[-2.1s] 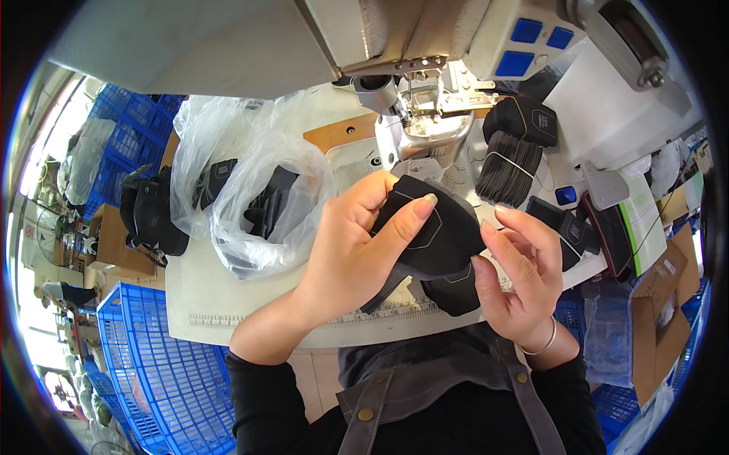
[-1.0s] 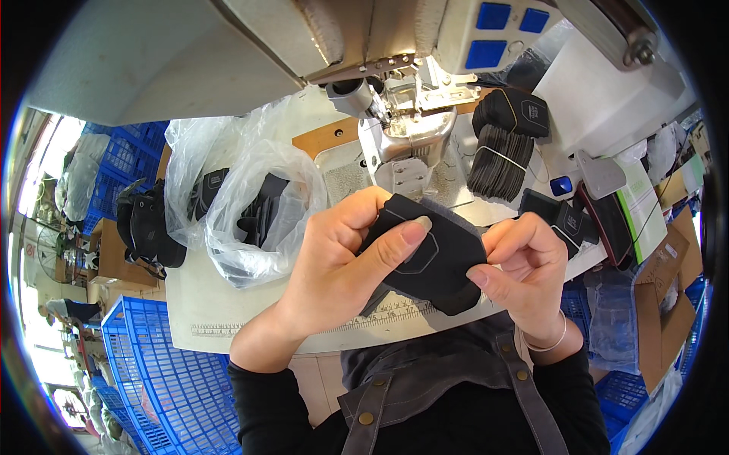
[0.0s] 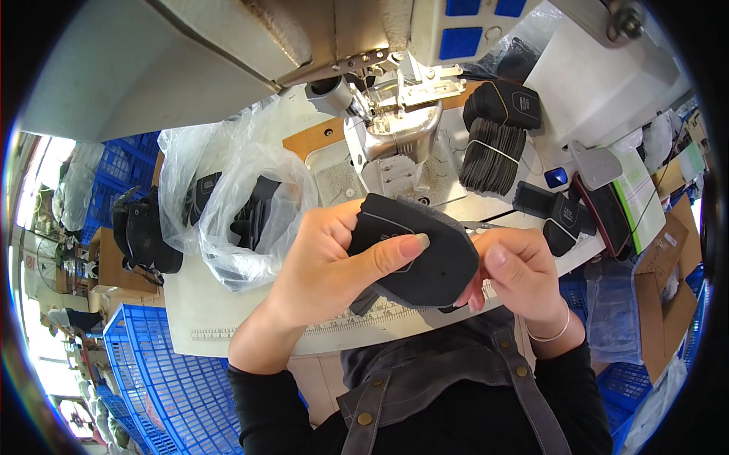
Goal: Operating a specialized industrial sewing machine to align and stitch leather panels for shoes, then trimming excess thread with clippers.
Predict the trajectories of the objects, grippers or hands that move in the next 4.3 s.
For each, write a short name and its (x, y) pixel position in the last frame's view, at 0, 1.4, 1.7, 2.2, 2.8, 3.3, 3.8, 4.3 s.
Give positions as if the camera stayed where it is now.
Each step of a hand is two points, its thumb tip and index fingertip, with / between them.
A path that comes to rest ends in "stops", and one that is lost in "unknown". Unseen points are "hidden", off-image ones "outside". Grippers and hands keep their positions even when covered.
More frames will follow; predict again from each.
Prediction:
black logo panel with grey lining: (415, 250) (410, 262) (407, 263) (404, 256) (397, 243) (362, 189) (359, 173) (356, 179)
left hand: (418, 244)/(420, 230) (418, 249)/(418, 241) (412, 233)/(410, 231) (417, 236)/(408, 238) (405, 218)/(402, 219) (360, 152)/(366, 155) (364, 130)/(369, 130) (362, 134)/(372, 128)
right hand: (482, 260)/(468, 274) (452, 270)/(461, 271) (456, 263)/(458, 274) (450, 272)/(460, 281) (437, 245)/(448, 255) (397, 182)/(405, 200) (400, 167)/(399, 188) (396, 179)/(398, 201)

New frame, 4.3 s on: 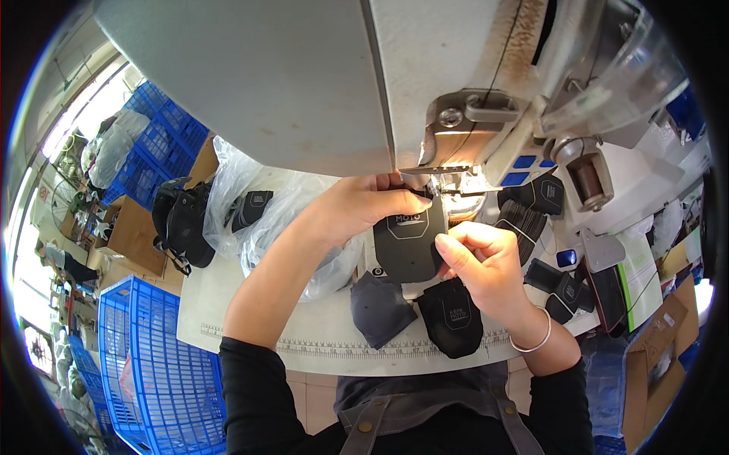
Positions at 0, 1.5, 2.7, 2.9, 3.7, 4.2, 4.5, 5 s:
right hand: (441, 243)/(437, 259) (438, 239)/(435, 255) (590, 259)/(589, 257) (590, 259)/(590, 256) (440, 241)/(441, 259) (441, 236)/(444, 258) (440, 236)/(442, 259) (441, 230)/(440, 255)

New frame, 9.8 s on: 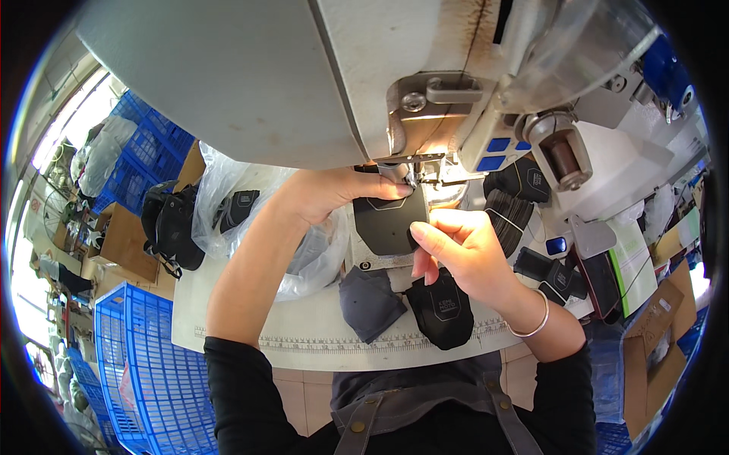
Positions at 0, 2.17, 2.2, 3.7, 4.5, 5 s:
black logo panel with grey lining: (390, 210) (391, 204) (391, 203) (390, 205) (383, 193) (381, 188)
left hand: (403, 193)/(402, 173) (395, 215)/(405, 233) (397, 217)/(406, 232) (402, 213)/(405, 192) (397, 196)/(404, 177) (392, 187)/(398, 179)
right hand: (418, 229)/(423, 256) (434, 221)/(426, 241) (433, 221)/(425, 241) (446, 233)/(442, 220) (443, 219)/(438, 207) (443, 214)/(434, 198)

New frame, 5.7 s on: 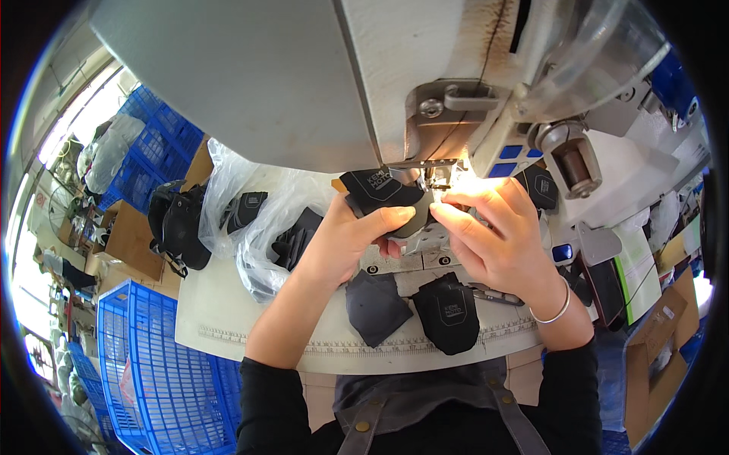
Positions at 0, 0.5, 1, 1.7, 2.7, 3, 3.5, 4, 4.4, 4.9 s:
left hand: (406, 207)/(412, 185) (404, 204)/(411, 185) (398, 192)/(406, 187) (400, 191)/(412, 183) (406, 216)/(412, 215) (403, 213)/(408, 200) (368, 213)/(391, 216) (373, 242)/(393, 217) unknown
right hand: (461, 228)/(444, 210) (461, 232)/(443, 213) (461, 231)/(444, 209) (450, 226)/(439, 204) (460, 235)/(444, 213) (458, 234)/(439, 212) (432, 238)/(423, 219) (428, 243)/(414, 224) (428, 241)/(416, 224) (433, 240)/(421, 225)

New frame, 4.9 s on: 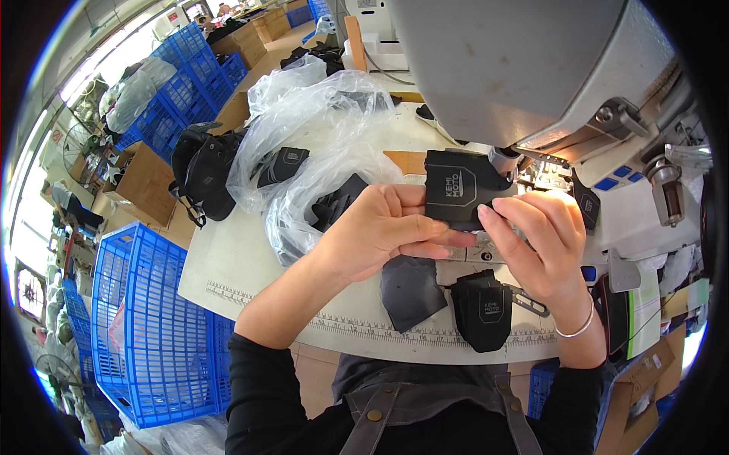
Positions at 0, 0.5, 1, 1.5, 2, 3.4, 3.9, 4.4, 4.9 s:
black logo panel with grey lining: (465, 188) (465, 190) (461, 188) (459, 187) (460, 189) (457, 178) (453, 177) (450, 181) (450, 186)
left hand: (446, 222)/(461, 204) (455, 207)/(464, 200) (460, 198)/(456, 199) (474, 201)/(471, 201) (474, 202)/(472, 197) (469, 180)/(469, 187) (466, 185)/(469, 181) (474, 192)/(476, 184) (476, 199)/(477, 190)
right hand: (499, 232)/(496, 214) (506, 235)/(505, 222) (506, 215)/(491, 238) (503, 231)/(501, 230) (516, 229)/(519, 214) (516, 220)/(517, 198) (519, 222)/(512, 197) (519, 221)/(516, 197) (522, 225)/(509, 195)

